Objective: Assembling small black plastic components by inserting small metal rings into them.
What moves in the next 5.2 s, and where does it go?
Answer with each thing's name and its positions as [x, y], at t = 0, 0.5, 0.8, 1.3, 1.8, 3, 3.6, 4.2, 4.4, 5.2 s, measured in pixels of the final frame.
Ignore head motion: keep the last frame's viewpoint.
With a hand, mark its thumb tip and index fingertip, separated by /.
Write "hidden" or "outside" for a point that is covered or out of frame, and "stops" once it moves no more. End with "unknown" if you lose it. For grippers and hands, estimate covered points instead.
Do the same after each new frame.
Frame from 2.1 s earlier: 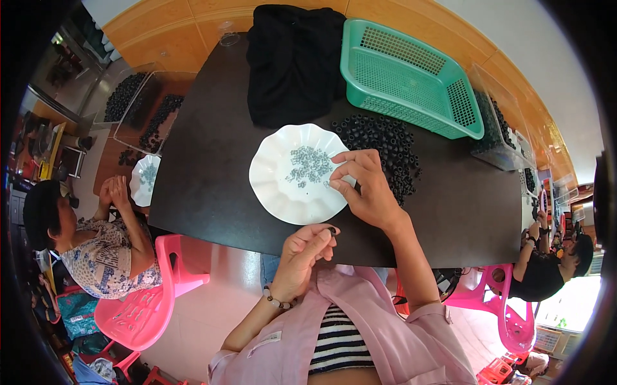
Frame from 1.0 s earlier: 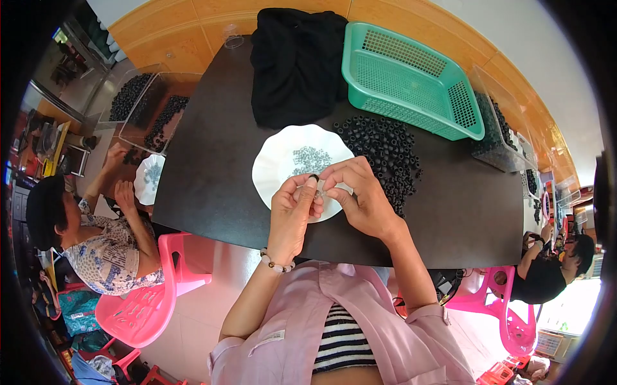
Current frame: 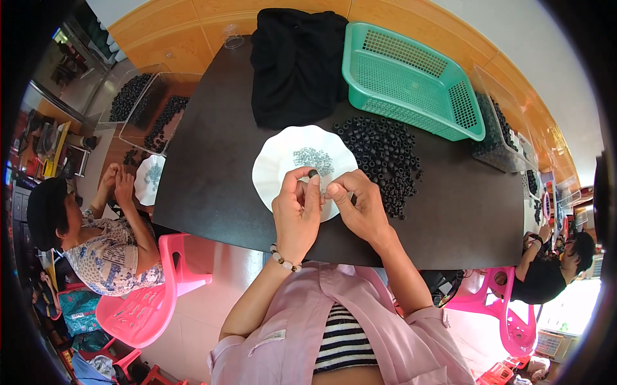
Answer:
black plastic barrel housing: [313, 173] [313, 172] [315, 173] [315, 170] [316, 174] [337, 195] hidden hidden hidden [358, 227]
small silver coiled metal ring: hidden [322, 191] [322, 193] [323, 193] [324, 193] [349, 193] hidden hidden hidden [358, 227]
left hand: [318, 180]/[314, 174] [315, 176]/[316, 173] [314, 175]/[317, 176] [317, 175]/[318, 173] [319, 177]/[319, 177] [330, 196]/[341, 194] [340, 217]/[348, 216] [341, 218]/[350, 211] [336, 218]/[349, 214] [350, 227]/[362, 226]
right hand: [329, 188]/[331, 190] [331, 194]/[329, 187] [332, 195]/[330, 189] [329, 187]/[329, 195] [331, 193]/[328, 190] [356, 201]/[353, 188] [362, 226]/[355, 210] [363, 231]/[361, 214] [364, 231]/[364, 216] [367, 236]/[368, 220]

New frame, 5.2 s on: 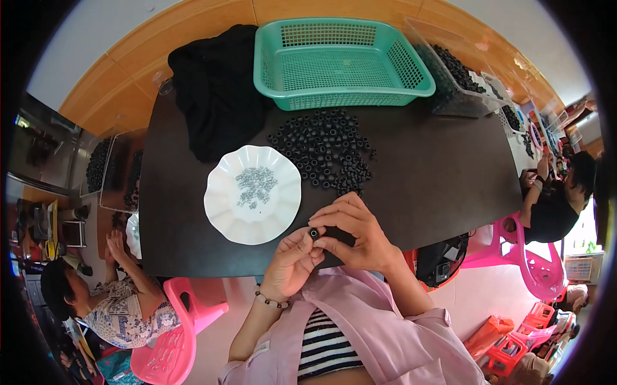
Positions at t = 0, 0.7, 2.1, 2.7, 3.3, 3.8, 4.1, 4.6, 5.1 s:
black plastic barrel housing: [313, 233] [317, 237] [303, 231] [305, 230] [312, 233] [335, 236] [335, 238] [334, 240] [336, 245]
small black plastic plunger: hidden hidden [362, 206] [382, 199] [378, 206] [347, 233] [343, 237] [340, 238] [341, 243]
small silver coiled metal ring: [313, 233] [317, 237] [303, 231] [305, 230] [312, 233] [335, 236] [336, 238] hidden hidden
left hand: [305, 235]/[318, 231] [307, 237]/[318, 233] [294, 230]/[306, 234] [296, 230]/[308, 233] [304, 233]/[315, 236] [324, 236]/[337, 237] [323, 240]/[335, 237] [328, 243]/[334, 236] [333, 247]/[337, 244]
right hand: [323, 240]/[316, 225] [327, 243]/[320, 229] [369, 211]/[372, 203] [382, 203]/[381, 197] [383, 205]/[378, 202] [348, 236]/[348, 228] [343, 242]/[345, 231] [341, 243]/[343, 234] [340, 249]/[331, 232]

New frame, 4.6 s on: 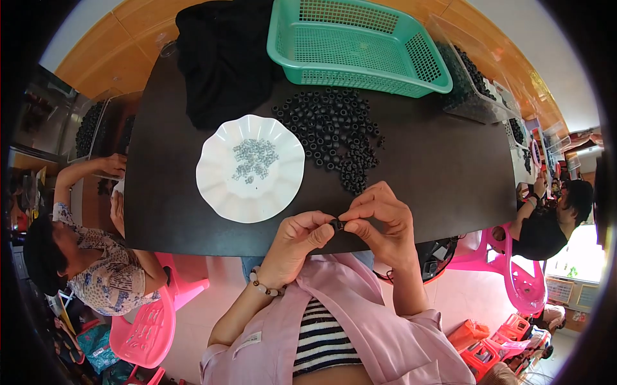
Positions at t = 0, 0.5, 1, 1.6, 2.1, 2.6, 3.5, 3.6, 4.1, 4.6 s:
black plastic barrel housing: [335, 225] [336, 231] [334, 230] [335, 237] [337, 239] [335, 241] [325, 235] [325, 233] [318, 223] hidden
small black plastic plunger: [342, 224] [344, 229] [341, 231] [341, 236] [341, 238] [340, 240] [334, 233] [333, 231] [334, 226] [332, 194]
left hand: [328, 228]/[335, 221] [334, 233]/[337, 230] [330, 229]/[334, 235] [331, 233]/[333, 241] [333, 239]/[331, 243] [333, 242]/[327, 248] [321, 234]/[326, 239] [319, 234]/[324, 239] [308, 223]/[323, 233] [330, 214]/[327, 204]
right hand: [343, 229]/[346, 220] [343, 236]/[334, 216] [343, 243]/[324, 219] [340, 252]/[323, 222] [342, 252]/[325, 228] [338, 253]/[323, 230] [332, 246]/[320, 223] [334, 242]/[327, 221] [336, 228]/[333, 221] [342, 192]/[330, 192]

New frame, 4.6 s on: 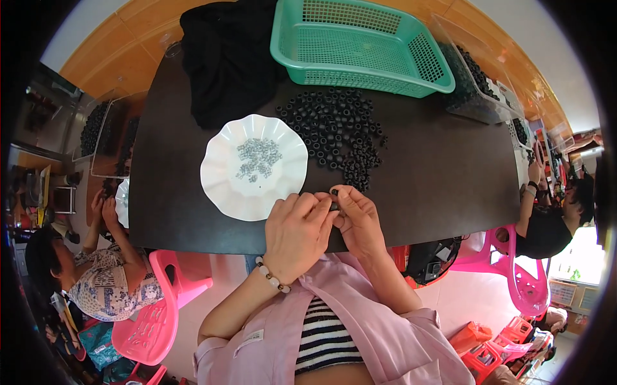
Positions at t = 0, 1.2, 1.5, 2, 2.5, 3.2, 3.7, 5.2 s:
small black plastic plunger: [335, 193] [355, 187] [351, 188] [342, 192] [361, 180] hidden hidden hidden
right hand: [345, 191]/[333, 191] [369, 186]/[351, 182] [364, 186]/[348, 184] [354, 190]/[339, 187] [371, 180]/[359, 175] [336, 203]/[341, 206] [337, 206]/[338, 210] [336, 207]/[340, 214]

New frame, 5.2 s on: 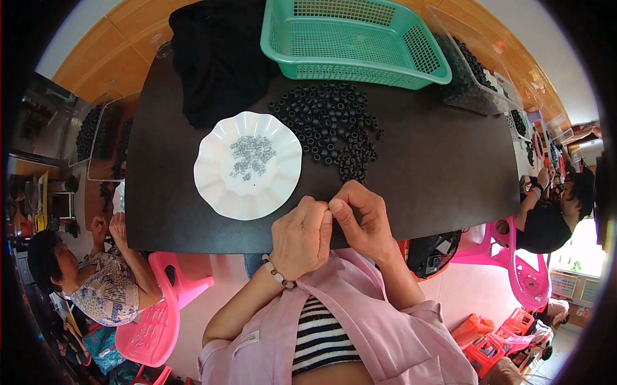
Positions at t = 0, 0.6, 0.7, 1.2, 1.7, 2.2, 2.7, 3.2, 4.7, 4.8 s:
black plastic barrel housing: hidden hidden hidden hidden [310, 217] [319, 210] [320, 205] [323, 207] [329, 216] [329, 216]
small silver coiled metal ring: hidden [330, 213] [329, 209] [332, 209] [339, 196] [325, 209] [331, 208] [328, 209] [329, 216] [329, 216]
left hand: [327, 212]/[325, 211] [321, 210]/[319, 230] [320, 207]/[316, 228] [324, 206]/[323, 229] [304, 206]/[327, 199] [309, 204]/[324, 196] [313, 201]/[330, 192] [317, 204]/[332, 193] [314, 210]/[331, 211] [314, 211]/[331, 213]
right hand: [332, 204]/[336, 211] [333, 211]/[337, 212] [336, 210]/[338, 209] [336, 210]/[336, 205] [346, 195]/[344, 193] [333, 207]/[335, 203] [340, 209]/[341, 204] [338, 209]/[339, 205] [333, 224]/[326, 207] [333, 224]/[326, 207]

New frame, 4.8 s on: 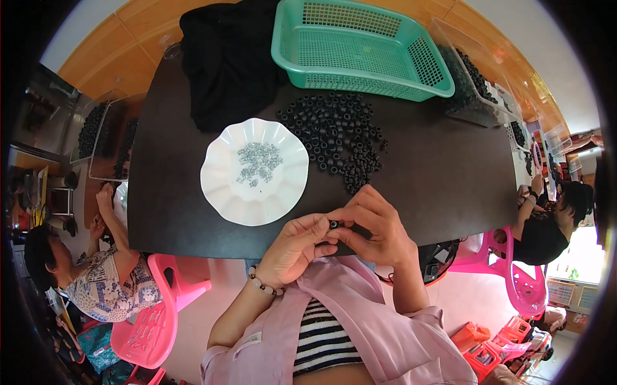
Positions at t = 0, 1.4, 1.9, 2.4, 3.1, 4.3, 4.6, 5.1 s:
black plastic barrel housing: [334, 224] [317, 215] [318, 215] [320, 215] hidden [328, 217] stops
small black plastic plunger: hidden [350, 189] [352, 193] [355, 191] [355, 193] [337, 218] stops
small silver coiled metal ring: [334, 224] [317, 215] [318, 215] [320, 215] hidden [329, 217] hidden hidden
left hand: [320, 219]/[335, 221] [306, 213]/[322, 216] stops
right hand: [337, 231]/[332, 216] [351, 195]/[345, 183] [355, 195]/[344, 184] [360, 192]/[350, 184] [364, 191]/[351, 185] [339, 223]/[337, 211] [338, 224]/[339, 212] [335, 227]/[338, 214]

